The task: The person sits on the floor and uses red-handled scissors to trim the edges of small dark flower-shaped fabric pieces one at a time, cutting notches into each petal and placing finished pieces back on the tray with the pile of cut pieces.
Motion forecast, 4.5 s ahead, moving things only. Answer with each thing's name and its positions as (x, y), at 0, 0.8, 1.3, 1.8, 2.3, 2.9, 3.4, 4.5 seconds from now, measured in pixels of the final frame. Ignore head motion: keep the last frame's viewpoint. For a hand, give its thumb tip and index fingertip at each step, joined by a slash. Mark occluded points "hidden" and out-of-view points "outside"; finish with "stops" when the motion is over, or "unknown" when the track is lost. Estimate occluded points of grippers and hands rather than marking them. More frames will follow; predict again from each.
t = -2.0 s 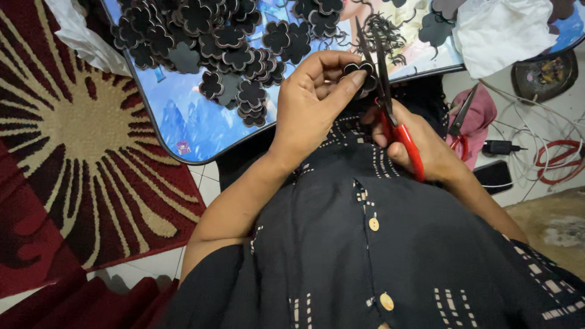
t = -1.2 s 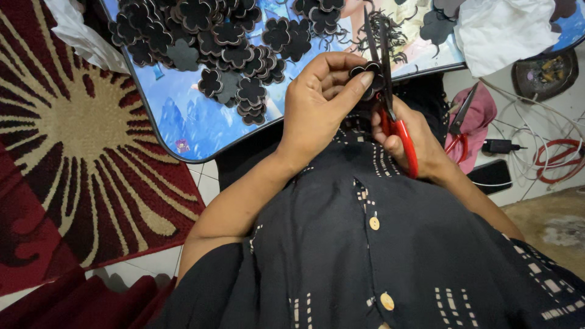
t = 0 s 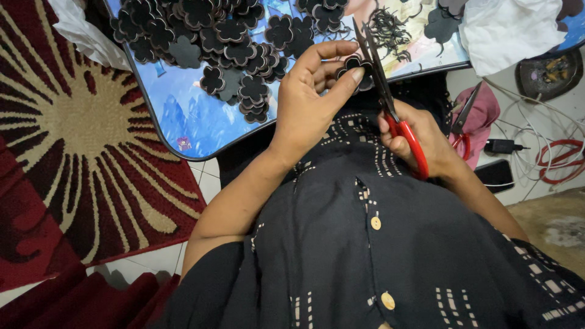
left hand: (358, 76)/(353, 49) (358, 77)/(356, 45) (362, 81)/(352, 41) (360, 83)/(348, 43) (361, 83)/(348, 38) (360, 82)/(345, 36) (356, 80)/(342, 36) (354, 69)/(350, 48)
right hand: (396, 146)/(388, 131) (396, 141)/(378, 120) (395, 145)/(376, 118) (394, 145)/(383, 124) (394, 145)/(382, 124) (392, 144)/(391, 128) (394, 146)/(393, 131) (398, 136)/(378, 114)

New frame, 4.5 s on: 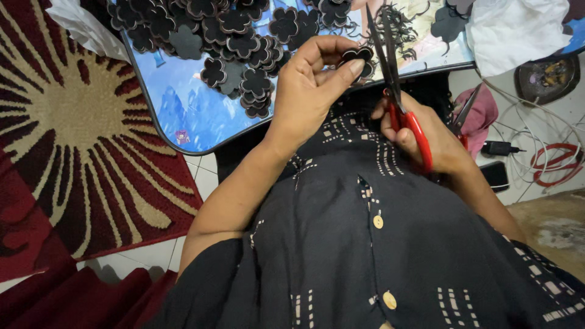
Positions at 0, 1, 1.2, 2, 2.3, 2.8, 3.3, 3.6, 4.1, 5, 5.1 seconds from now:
left hand: (357, 67)/(354, 45) (358, 69)/(353, 48) (356, 69)/(358, 50) (363, 78)/(353, 43) (364, 79)/(354, 41) (361, 77)/(347, 32) (355, 72)/(341, 28) (354, 70)/(339, 26) (351, 67)/(339, 26) (358, 75)/(343, 32) (358, 74)/(343, 31)
right hand: (400, 135)/(379, 113) (390, 137)/(373, 112) (390, 139)/(373, 112) (394, 142)/(380, 116) (389, 141)/(386, 122) (388, 143)/(389, 125) (388, 142)/(390, 128) (386, 141)/(391, 129) (386, 141)/(390, 129) (386, 144)/(383, 123) (387, 146)/(384, 125)

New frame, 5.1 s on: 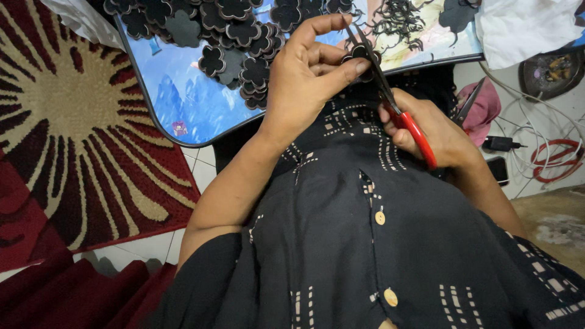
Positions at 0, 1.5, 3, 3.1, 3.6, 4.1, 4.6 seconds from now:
red-handled scissors: (392, 101) (398, 90) (399, 95) stops
dark flower-shaped fabric piece: (360, 62) (380, 67) (370, 68) (369, 67) (360, 62) (354, 58) (352, 54)
left hand: (361, 66)/(346, 21) (380, 71)/(377, 54) (369, 68)/(371, 48) (367, 66)/(369, 46) (361, 61)/(360, 41) (356, 56)/(354, 39) (353, 53)/(351, 34)
right hand: (389, 140)/(386, 118) (404, 128)/(373, 97) (404, 130)/(392, 118) (403, 131)/(392, 119) (401, 133)/(394, 122) (399, 133)/(398, 125) (397, 134)/(401, 126)

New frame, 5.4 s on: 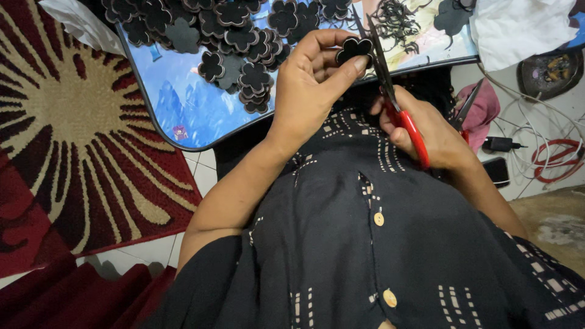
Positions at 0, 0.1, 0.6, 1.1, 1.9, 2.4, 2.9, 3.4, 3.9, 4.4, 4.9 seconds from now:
dark flower-shaped fabric piece: (355, 55) (356, 55) (355, 55) (353, 54) (361, 58) (361, 59) (373, 60) (376, 67) (374, 67) (368, 67) (364, 64)
left hand: (360, 65)/(352, 40) (361, 65)/(353, 41) (361, 65)/(353, 41) (357, 62)/(352, 40) (362, 69)/(352, 48) (361, 67)/(353, 50) (372, 67)/(370, 46) (377, 72)/(373, 53) (375, 72)/(372, 54) (369, 71)/(368, 51) (363, 68)/(365, 48)
right hand: (393, 137)/(379, 110) (393, 136)/(380, 111) (390, 135)/(385, 117) (388, 133)/(390, 120) (388, 137)/(384, 114) (389, 137)/(387, 116) (402, 130)/(374, 98) (398, 130)/(374, 103) (398, 130)/(381, 108) (401, 130)/(387, 116) (401, 131)/(392, 121)

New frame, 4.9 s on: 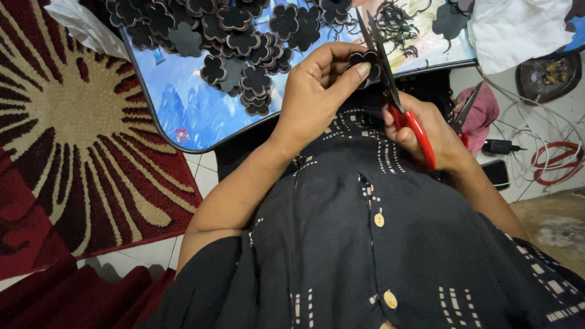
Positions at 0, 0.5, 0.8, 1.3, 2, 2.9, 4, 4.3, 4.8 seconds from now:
dark flower-shaped fabric piece: (364, 68) (356, 61) (362, 66) (366, 73) (365, 71) (359, 64) (354, 60) (359, 66) (363, 73)
left hand: (363, 71)/(365, 52) (360, 62)/(362, 47) (364, 66)/(363, 49) (370, 74)/(369, 56) (368, 74)/(367, 51) (356, 65)/(354, 42) (352, 63)/(345, 40) (357, 68)/(355, 47) (361, 74)/(361, 57)
right hand: (401, 134)/(392, 123) (399, 135)/(392, 126) (395, 134)/(377, 106) (396, 134)/(375, 92) (400, 135)/(384, 112) (399, 136)/(391, 124) (387, 135)/(391, 125) (397, 140)/(378, 118) (398, 142)/(375, 113)

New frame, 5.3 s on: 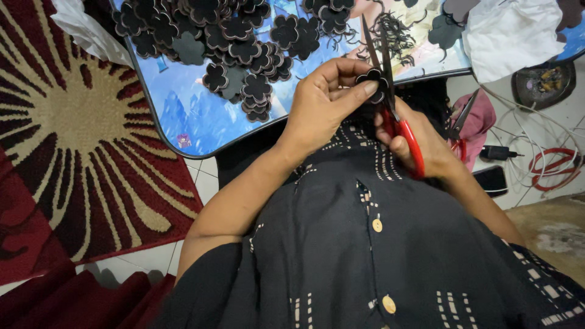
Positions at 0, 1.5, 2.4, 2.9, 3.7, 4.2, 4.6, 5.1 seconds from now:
red-handled scissors: (391, 107) (392, 109) (412, 88) (405, 92) (396, 99) (393, 106) stops
dark flower-shaped fabric piece: (371, 86) (360, 81) (360, 66) (358, 65) (350, 65) (356, 73) (364, 85) (369, 86)
left hand: (370, 88)/(368, 69) (358, 79)/(357, 61) (344, 59)/(352, 40) (327, 48)/(348, 37) (349, 69)/(347, 57) (357, 76)/(354, 53) (362, 81)/(362, 66) (369, 84)/(368, 68)
right hand: (398, 143)/(374, 105) (393, 143)/(393, 133) (417, 118)/(399, 118) (408, 123)/(395, 121) (389, 129)/(391, 126) (396, 142)/(385, 126) (396, 149)/(381, 124) (395, 143)/(385, 126)

